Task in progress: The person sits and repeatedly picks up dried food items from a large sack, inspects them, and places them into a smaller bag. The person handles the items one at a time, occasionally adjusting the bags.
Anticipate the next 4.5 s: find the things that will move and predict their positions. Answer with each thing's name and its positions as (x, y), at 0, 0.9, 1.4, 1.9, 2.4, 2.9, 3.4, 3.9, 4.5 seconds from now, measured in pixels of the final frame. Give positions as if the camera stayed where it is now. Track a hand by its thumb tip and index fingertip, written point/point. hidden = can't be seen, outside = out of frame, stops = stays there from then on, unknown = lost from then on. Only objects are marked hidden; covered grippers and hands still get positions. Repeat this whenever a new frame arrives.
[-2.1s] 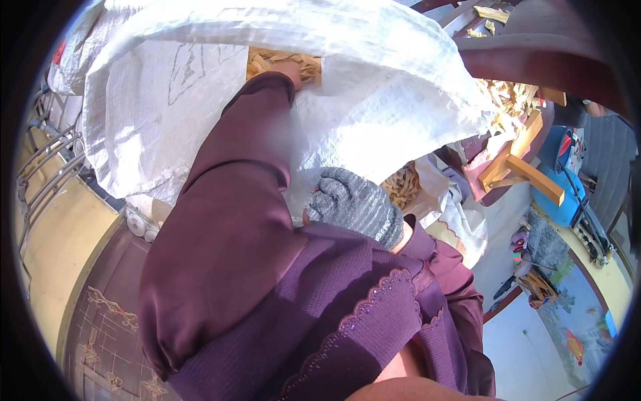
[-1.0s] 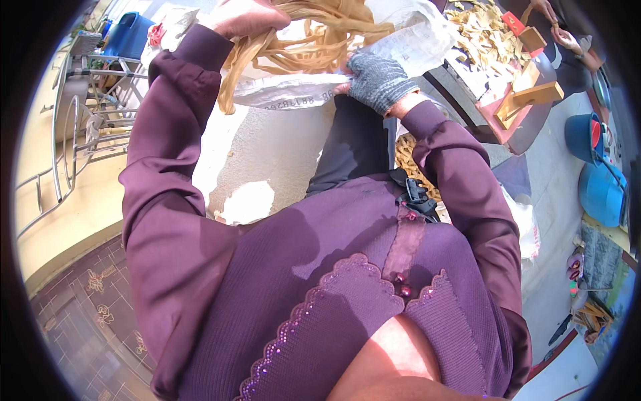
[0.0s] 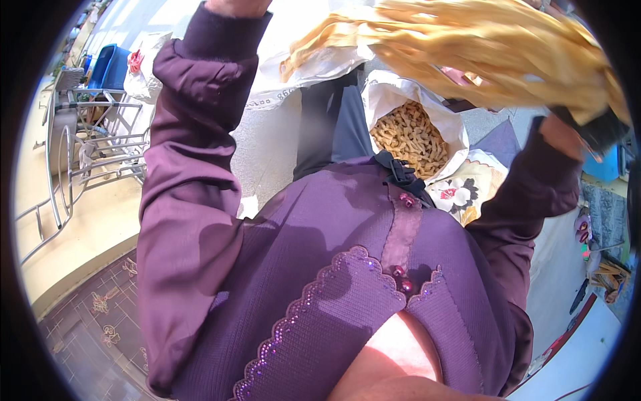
large white woven sack: (280, 55) (280, 55) (273, 59) (296, 54) (320, 94) (305, 113) (297, 48) (280, 45) (276, 48)
bundle of long tan dried strips: (481, 55) (406, 115) (398, 130) (400, 107) stops
long tan dried strip: hidden hidden hidden hidden (306, 68) (310, 68) (315, 69) (422, 102) (388, 111)
right hand: (580, 66)/(579, 44) (400, 147)/(408, 136) (412, 138)/(423, 136) (344, 109)/(339, 100) (408, 171)/(414, 145) (404, 159)/(406, 150) (400, 100)/(402, 82) (412, 114)/(422, 82) (461, 182)/(468, 176)

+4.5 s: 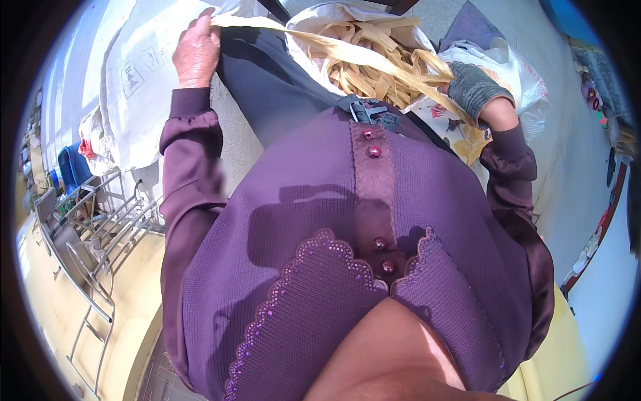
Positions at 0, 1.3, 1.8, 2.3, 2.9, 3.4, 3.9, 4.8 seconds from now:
large white woven sack: (150, 80) (183, 162) (183, 150) stops
bundle of long tan dried strips: (371, 65) (371, 65) (371, 65) (368, 48) (378, 68) stops
long tan dried strip: (335, 45) (383, 35) hidden hidden hidden hidden hidden hidden
long tan dried strip: hidden hidden hidden hidden (370, 62) (403, 28) (418, 29) (370, 19)
left hand: (215, 25)/(213, 8) (245, 196)/(243, 198) (296, 37)/(258, 26) (290, 36)/(290, 31) (335, 49)/(335, 34) (369, 54)/(376, 75) (367, 43)/(385, 72) (382, 35)/(385, 41)
right hand: (444, 85)/(450, 75) (416, 47)/(432, 39) (419, 67)/(428, 67) (428, 40)/(435, 38) (378, 65)/(375, 59) (428, 13)/(425, 22) (512, 1)/(514, 28) (385, 13)/(389, 7)

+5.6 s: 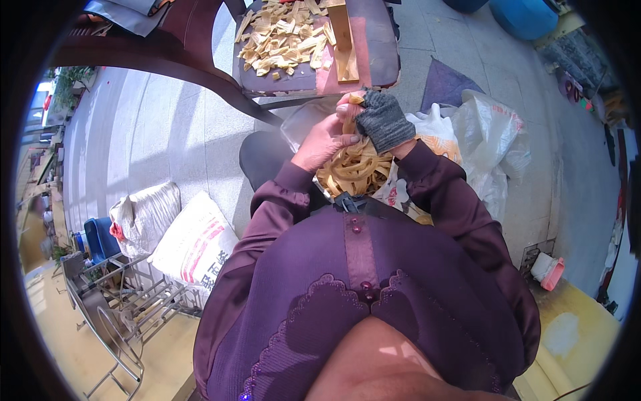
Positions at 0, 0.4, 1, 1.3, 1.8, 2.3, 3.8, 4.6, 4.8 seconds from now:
long tan dried strip: (351, 115) (344, 123) (342, 133) (342, 118) (339, 128) (359, 137) (340, 101) (346, 48) (346, 53)
left hand: (353, 133)/(351, 115) (341, 110)/(342, 108) (331, 119)/(356, 124) (343, 108)/(357, 102) (327, 129)/(331, 114) (353, 141)/(361, 130) (328, 104)/(328, 95) (327, 48)/(332, 50) (331, 51)/(330, 59)
right hand: (345, 113)/(340, 101) (340, 123)/(342, 116) (345, 140)/(340, 131) (349, 109)/(347, 114) (343, 117)/(340, 123) (363, 142)/(365, 129) (345, 108)/(344, 98) (352, 50)/(365, 48) (348, 51)/(359, 50)

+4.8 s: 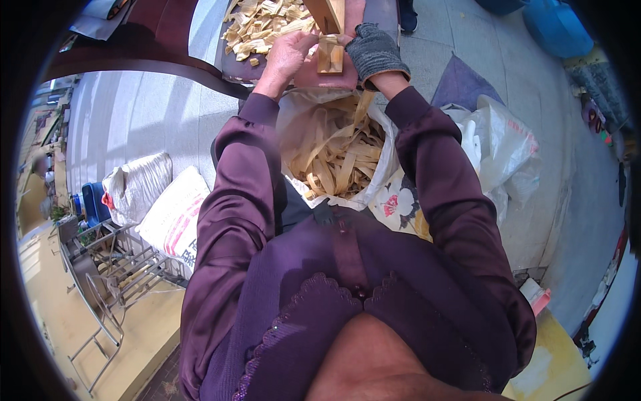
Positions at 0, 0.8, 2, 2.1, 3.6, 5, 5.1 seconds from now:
long tan dried strip: (335, 39) (324, 71) (316, 111) (315, 111) (315, 94) (329, 39) (331, 46)
left hand: (316, 36)/(317, 45) (302, 76)/(307, 75) (299, 107)/(310, 92) (299, 107)/(309, 90) (295, 104)/(283, 85) (315, 44)/(314, 46) (318, 47)/(314, 47)
right hand: (337, 37)/(353, 36) (339, 76)/(344, 76) (319, 99)/(313, 104) (319, 99)/(310, 107) (331, 82)/(338, 86) (337, 38)/(353, 42) (338, 45)/(352, 46)

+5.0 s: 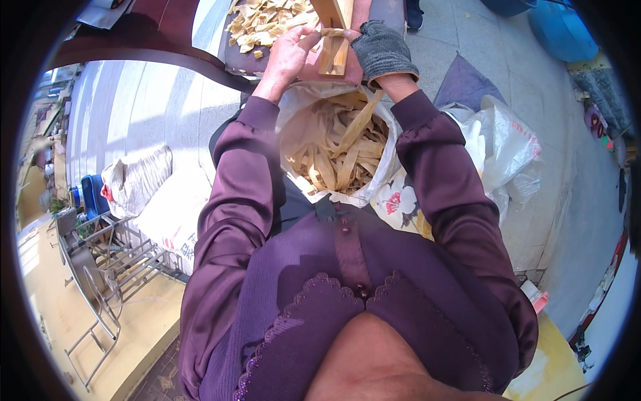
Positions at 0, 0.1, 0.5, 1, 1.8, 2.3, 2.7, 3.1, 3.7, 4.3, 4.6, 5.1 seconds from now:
long tan dried strip: (335, 33) (336, 40) (319, 73) (322, 102) (303, 97) (314, 83) (323, 77) (320, 101) (325, 57) (343, 44) (336, 52) (310, 105)
left hand: (320, 37)/(320, 40) (323, 41)/(319, 40) (320, 94)/(322, 84) (325, 114)/(339, 108) (302, 98)/(316, 94) (303, 84)/(311, 76) (291, 82)/(294, 78) (312, 110)/(315, 88) (309, 64)/(313, 59) (319, 44)/(314, 49) (318, 88)/(315, 78) (319, 93)/(333, 84)
right hand: (343, 32)/(359, 36) (344, 39)/(358, 41) (334, 77)/(333, 68) (325, 109)/(313, 91) (315, 113)/(314, 98) (323, 82)/(319, 89) (371, 43)/(352, 60) (323, 86)/(331, 94) (336, 61)/(344, 55) (346, 40)/(357, 39) (346, 65)/(347, 55) (316, 108)/(312, 103)

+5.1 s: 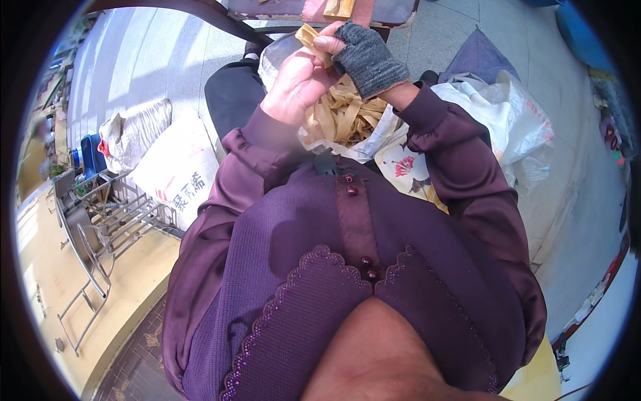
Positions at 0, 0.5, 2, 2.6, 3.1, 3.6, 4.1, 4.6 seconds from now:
long tan dried strip: (314, 44) (328, 34) (334, 1) (314, 24) outside outside (301, 51) (321, 36)
left hand: (325, 34)/(342, 27) (319, 27)/(326, 17) (307, 11)/outside (308, 22)/(308, 13) outside (323, 11)/(316, 5) (319, 37)/(329, 34) (313, 30)/(316, 20)
right hand: (320, 45)/(316, 42) (338, 22)/(331, 32) outside (320, 25)/(332, 17) outside outside (309, 54)/(307, 52) (330, 22)/(323, 32)

